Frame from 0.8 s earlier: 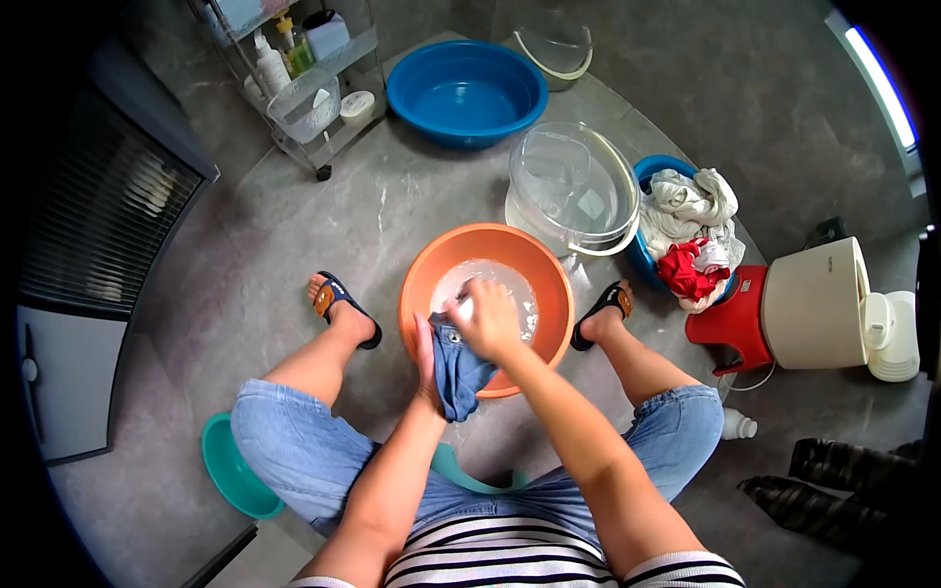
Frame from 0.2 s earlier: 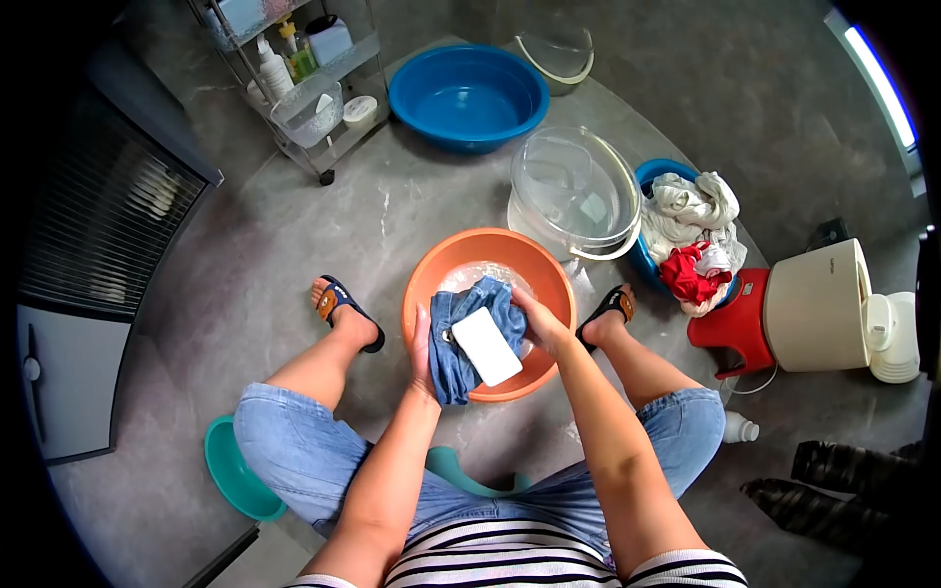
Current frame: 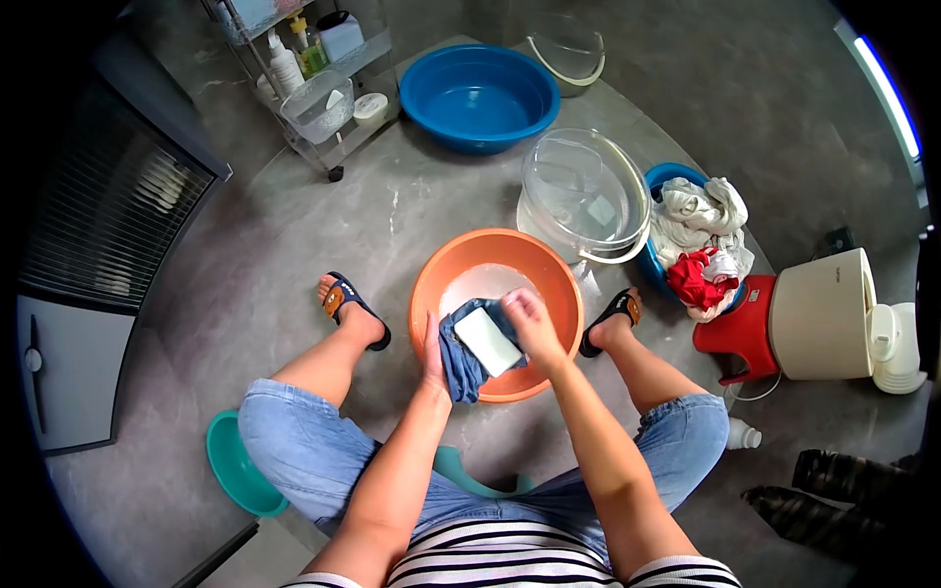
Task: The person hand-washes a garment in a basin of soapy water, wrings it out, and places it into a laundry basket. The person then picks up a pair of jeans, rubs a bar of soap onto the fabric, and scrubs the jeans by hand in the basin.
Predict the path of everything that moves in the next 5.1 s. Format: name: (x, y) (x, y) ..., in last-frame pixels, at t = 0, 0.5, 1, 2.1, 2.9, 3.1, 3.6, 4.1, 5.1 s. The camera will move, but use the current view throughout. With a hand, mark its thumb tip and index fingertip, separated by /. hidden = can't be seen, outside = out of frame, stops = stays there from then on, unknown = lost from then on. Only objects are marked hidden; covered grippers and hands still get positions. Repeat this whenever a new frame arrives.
blue denim jeans: (469, 347) (473, 359) (498, 324) (482, 330) (479, 330) (474, 336) (472, 343) (473, 335) (473, 322)
white bar of soap: (487, 341) (494, 354) (567, 318) (474, 379) (474, 339) (510, 312) (471, 345) (525, 318) (484, 351)
left hand: (431, 308)/(480, 304) (453, 318)/(484, 308) (488, 305)/(498, 283) (474, 343)/(493, 360) (470, 362)/(466, 346) (454, 351)/(451, 350) (450, 338)/(448, 343) (427, 328)/(429, 335) (454, 341)/(465, 342)
right hand: (503, 301)/(502, 306) (478, 301)/(493, 290) (555, 311)/(549, 282) (472, 396)/(465, 372) (469, 343)/(475, 330) (505, 322)/(512, 301) (470, 349)/(474, 337) (538, 330)/(533, 311) (480, 368)/(483, 350)

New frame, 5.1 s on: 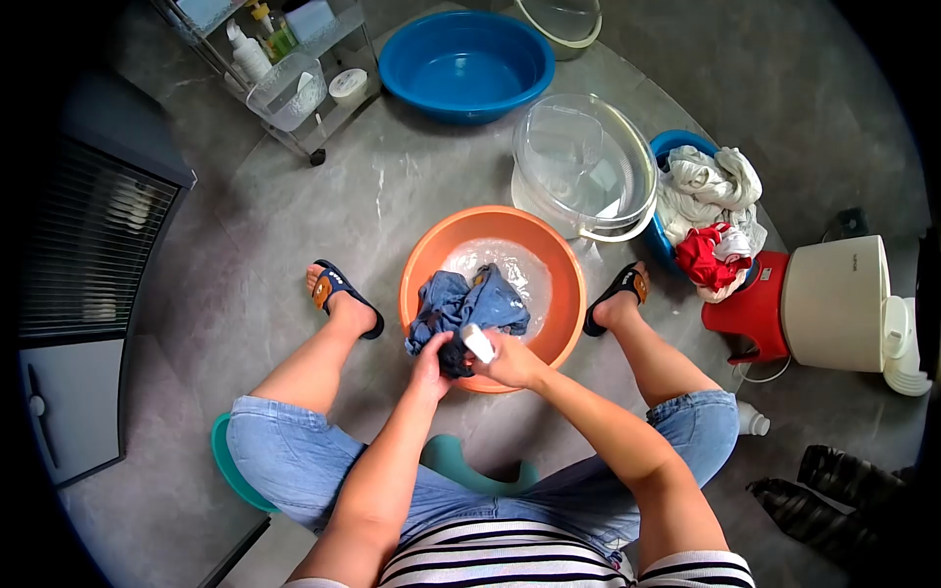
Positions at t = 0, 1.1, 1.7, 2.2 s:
white bar of soap: (478, 344) (483, 322) (515, 307) (491, 311)
left hand: (446, 333)/(459, 332) (448, 312)/(465, 317) (448, 312)/(438, 301) (448, 327)/(450, 317)
right hand: (474, 364)/(477, 343) (473, 321)/(470, 324) (498, 321)/(504, 312) (473, 325)/(474, 308)

